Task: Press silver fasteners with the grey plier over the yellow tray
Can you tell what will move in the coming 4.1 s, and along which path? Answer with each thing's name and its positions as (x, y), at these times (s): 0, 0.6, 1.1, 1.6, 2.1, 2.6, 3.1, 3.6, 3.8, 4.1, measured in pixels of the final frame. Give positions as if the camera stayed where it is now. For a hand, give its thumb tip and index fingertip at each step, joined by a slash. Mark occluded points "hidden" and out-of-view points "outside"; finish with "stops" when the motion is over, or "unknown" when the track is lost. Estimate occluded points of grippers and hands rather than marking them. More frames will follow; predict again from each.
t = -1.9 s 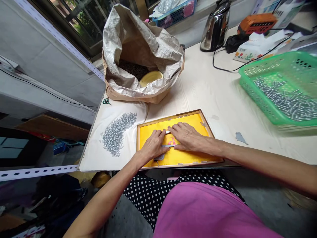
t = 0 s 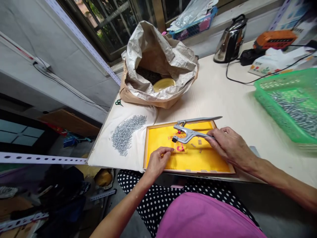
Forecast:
grey metal plier: (189, 132) (168, 146) (169, 145) (169, 145) (169, 145) (169, 147) (169, 147) (173, 146) (174, 146) (171, 144)
small silver fastener: hidden hidden (156, 144) (162, 155) (162, 156) (162, 157) (162, 157) hidden hidden hidden
left hand: (166, 150)/(170, 149) (133, 129)/(135, 130) (158, 144)/(157, 145) (164, 153)/(161, 157) (166, 156)/(160, 159) (166, 157)/(161, 160) (166, 157)/(161, 161) (175, 152)/(175, 138) (174, 150)/(175, 146) (172, 147)/(172, 140)
right hand: (208, 138)/(207, 140) (179, 149)/(183, 151) (178, 149)/(179, 150) (177, 147)/(178, 150) (178, 147)/(179, 150) (175, 151)/(176, 144) (176, 151)/(175, 137) (179, 149)/(175, 140) (178, 144)/(175, 145) (177, 146)/(174, 144)

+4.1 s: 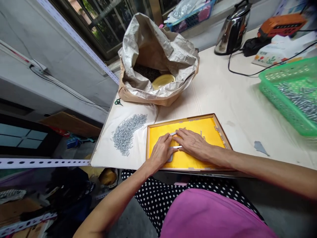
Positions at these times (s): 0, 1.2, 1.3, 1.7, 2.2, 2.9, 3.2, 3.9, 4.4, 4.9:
grey metal plier: (173, 143) (179, 146) (179, 142) (172, 132) (171, 139) stops
left hand: (175, 146)/(174, 138) (134, 126)/(136, 126) (135, 125)/(137, 125) (162, 152)/(159, 155) (165, 146)/(162, 147) (163, 148)/(161, 152) (164, 148)/(160, 153) (163, 152)/(159, 154) (169, 152)/(163, 155) (168, 152)/(164, 154)
right hand: (179, 144)/(177, 142) (193, 151)/(187, 155) (194, 149)/(190, 153) (182, 137)/(185, 140) (183, 142)/(184, 146) (182, 141)/(183, 145) (182, 142)/(182, 145) (181, 144)/(182, 147) (181, 145)/(181, 145) (179, 147)/(175, 128)

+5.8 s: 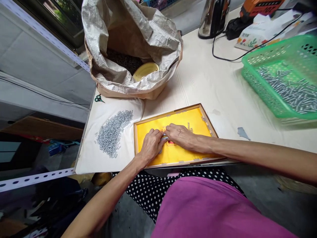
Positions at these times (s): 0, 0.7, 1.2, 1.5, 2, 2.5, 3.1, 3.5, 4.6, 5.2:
grey metal plier: (164, 138) (157, 137) (166, 133) (163, 139) (176, 140) (164, 148) (162, 146) (161, 145) (160, 145) (161, 142)
left hand: (166, 140)/(164, 138) (140, 145)/(143, 144) (144, 138)/(148, 141) (121, 132)/(124, 132) (160, 138)/(159, 130) (163, 119)/(163, 119) (124, 127)/(127, 127) (135, 139)/(137, 141) (155, 155)/(152, 158) (160, 155)/(152, 162)
right hand: (169, 136)/(167, 138) (163, 141)/(166, 141) (178, 137)/(179, 140) (172, 142)/(176, 143) (193, 142)/(191, 146) (179, 148)/(177, 153) (170, 148)/(173, 149) (169, 148)/(172, 149) (174, 149)/(170, 152) (172, 148)/(169, 150)

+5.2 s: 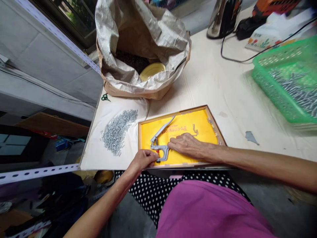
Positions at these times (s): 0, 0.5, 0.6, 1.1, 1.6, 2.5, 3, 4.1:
grey metal plier: (163, 144) (159, 151) (162, 147) (162, 147) (162, 147) (169, 143) (159, 143) (169, 144)
right hand: (174, 150)/(171, 152) (169, 156)/(166, 144) (172, 157)/(164, 139) (173, 153)/(163, 130) (170, 152)/(168, 134) (171, 145)/(171, 141) (171, 127)/(173, 129) (179, 126)/(183, 128)

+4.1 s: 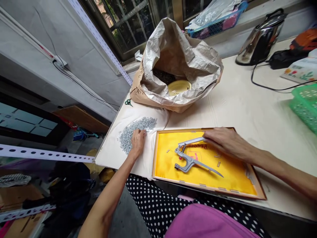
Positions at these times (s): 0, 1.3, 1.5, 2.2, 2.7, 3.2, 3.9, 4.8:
grey metal plier: (189, 157) (182, 160) (182, 160) (181, 159) (185, 156) (186, 155) (184, 159) (188, 159)
small silver fastener: hidden (149, 145) (145, 147) (150, 155) (174, 164) (176, 166) (175, 171) hidden
left hand: (144, 133)/(146, 132) (152, 147)/(150, 146) (151, 150)/(147, 149) (153, 158)/(150, 153) (179, 163)/(172, 163) (181, 166)/(175, 168) (181, 173)/(173, 172) (186, 168)/(184, 153)
right hand: (205, 140)/(208, 143) (146, 145)/(150, 147) (146, 147)/(148, 149) (177, 153)/(181, 156) (198, 161)/(196, 165) (198, 161)/(196, 165) (192, 168)/(191, 159) (192, 162)/(186, 147)

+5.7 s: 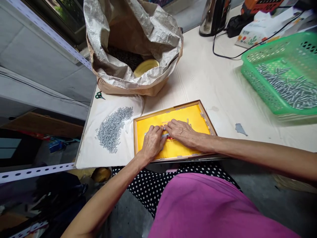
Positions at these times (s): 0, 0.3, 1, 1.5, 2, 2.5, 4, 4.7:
grey metal plier: (165, 135) (158, 134) (155, 132) (167, 128) (169, 131) (169, 133) (166, 136) (171, 135)
small silver fastener: hidden hidden hidden (124, 132) (156, 139) (162, 143) (161, 149) hidden
left hand: (166, 136)/(165, 130) (143, 130)/(145, 126) (121, 131)/(123, 134) (122, 133)/(125, 133) (159, 140)/(156, 140) (165, 142)/(161, 143) (162, 147)/(159, 150) (172, 138)/(171, 137)
right hand: (170, 131)/(165, 130) (168, 134)/(168, 137) (169, 133)/(170, 138) (181, 130)/(181, 134) (182, 133)/(181, 137) (182, 135)/(180, 137) (175, 139)/(171, 124) (175, 134)/(175, 135)

